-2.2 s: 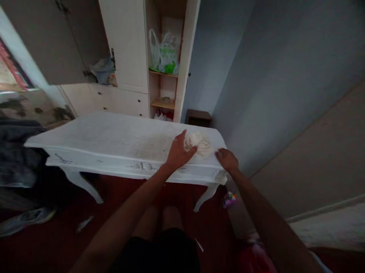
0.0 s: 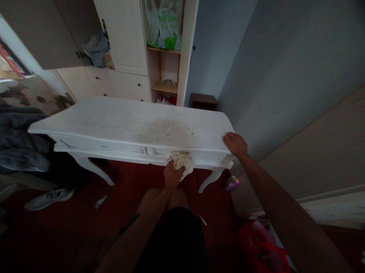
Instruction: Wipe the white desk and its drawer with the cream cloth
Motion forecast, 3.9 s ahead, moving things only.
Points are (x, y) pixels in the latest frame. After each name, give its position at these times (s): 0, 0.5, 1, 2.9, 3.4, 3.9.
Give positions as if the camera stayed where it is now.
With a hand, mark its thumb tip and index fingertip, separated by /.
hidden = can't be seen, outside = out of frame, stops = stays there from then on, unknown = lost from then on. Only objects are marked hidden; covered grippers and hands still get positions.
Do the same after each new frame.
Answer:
cream cloth: (182, 162) (207, 170) (207, 166) (211, 173) (163, 159) hidden
left hand: (184, 167)/(180, 163) (203, 161)/(203, 164) (206, 158)/(205, 157) (209, 169)/(206, 165) (160, 157)/(155, 152) unknown

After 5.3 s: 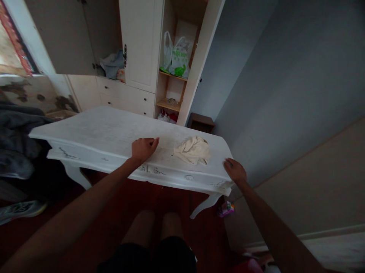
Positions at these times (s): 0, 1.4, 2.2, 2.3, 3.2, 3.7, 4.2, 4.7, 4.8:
left hand: (158, 139)/(153, 148) (147, 142)/(149, 143) (149, 143)/(150, 144) (149, 143)/(150, 145) (149, 143)/(150, 145) (150, 150)/(150, 151) (165, 173)/(166, 171) (186, 147)/(181, 130) (194, 152)/(189, 132)
right hand: (225, 162)/(225, 160) (226, 162)/(225, 160) (226, 162)/(225, 160) (226, 162)/(225, 160) (226, 162)/(225, 160) (226, 162)/(224, 160) (226, 162)/(225, 160) (239, 163)/(233, 165) (243, 167)/(237, 170)

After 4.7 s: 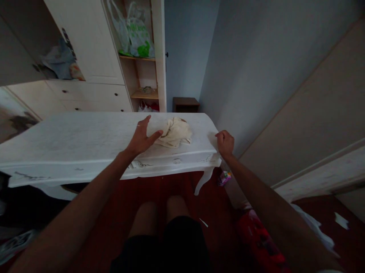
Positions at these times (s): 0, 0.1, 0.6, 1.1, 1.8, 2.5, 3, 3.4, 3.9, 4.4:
cream cloth: (174, 133) (174, 133) (174, 133) (174, 133) (178, 131) (147, 175) (160, 172) (192, 165) (201, 183) (188, 204)
white desk drawer: (177, 162) (177, 162) (177, 162) (177, 169) (176, 201) (176, 204) stops
left hand: (161, 132)/(151, 116) (171, 136)/(162, 116) (177, 140)/(171, 125) (176, 138)/(170, 125) (169, 138)/(168, 128) (142, 180)/(138, 166) (179, 177)/(179, 166) (207, 170)/(208, 163) (214, 198)/(217, 184) (200, 221)/(209, 221)
right hand: (220, 134)/(216, 137) (224, 136)/(219, 140) (179, 158)/(173, 167) (180, 170)/(176, 179) (177, 235)/(176, 229) (173, 244)/(173, 236) (181, 238)/(174, 252) (180, 239)/(175, 255) stops

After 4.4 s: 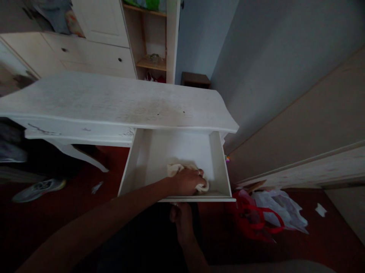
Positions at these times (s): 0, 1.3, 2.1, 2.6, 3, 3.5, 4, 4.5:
cream cloth: (186, 174) (163, 145) (205, 151) (190, 179) (173, 169) (154, 158) (155, 150) (150, 179)
left hand: (196, 188)/(204, 189) (166, 139)/(167, 135) (212, 156)/(212, 144) (197, 188)/(202, 176) unknown

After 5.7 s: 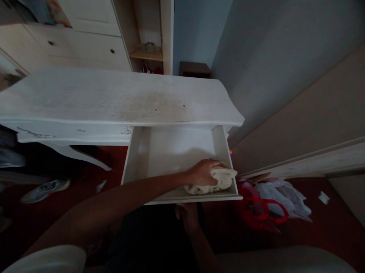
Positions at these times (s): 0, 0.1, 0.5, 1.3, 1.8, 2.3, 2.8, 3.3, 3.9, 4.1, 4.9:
cream cloth: (214, 181) (221, 181) (222, 190) (153, 198) (149, 198) (157, 185) (163, 176) (161, 173) (159, 150) (166, 147) (208, 147)
left hand: (216, 183)/(227, 171) (223, 183)/(230, 173) (214, 191)/(227, 199) (142, 195)/(159, 204) (137, 204)/(154, 198) unknown
right hand: (181, 200)/(179, 205) (180, 200)/(179, 205) (182, 193)/(178, 195) (180, 199)/(178, 215) (181, 199)/(179, 216) (182, 199)/(180, 214) (181, 199)/(180, 216) (182, 198)/(178, 210) (183, 198)/(176, 206) stops

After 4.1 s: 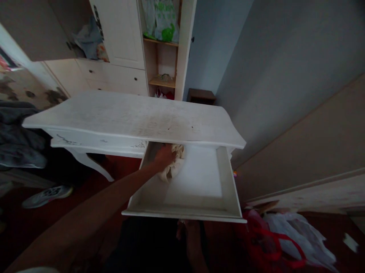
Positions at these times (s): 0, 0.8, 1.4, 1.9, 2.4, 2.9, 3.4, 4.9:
cream cloth: (174, 162) (213, 166) (207, 174) (205, 197) (198, 198) (213, 163) (219, 188) (164, 184)
left hand: (174, 153)/(171, 147) (216, 158)/(213, 152) (214, 171)/(216, 168) (215, 207)/(219, 208) (205, 198)/(211, 202) (211, 160)/(214, 149) (223, 187)/(237, 180) (157, 196)/(170, 177)

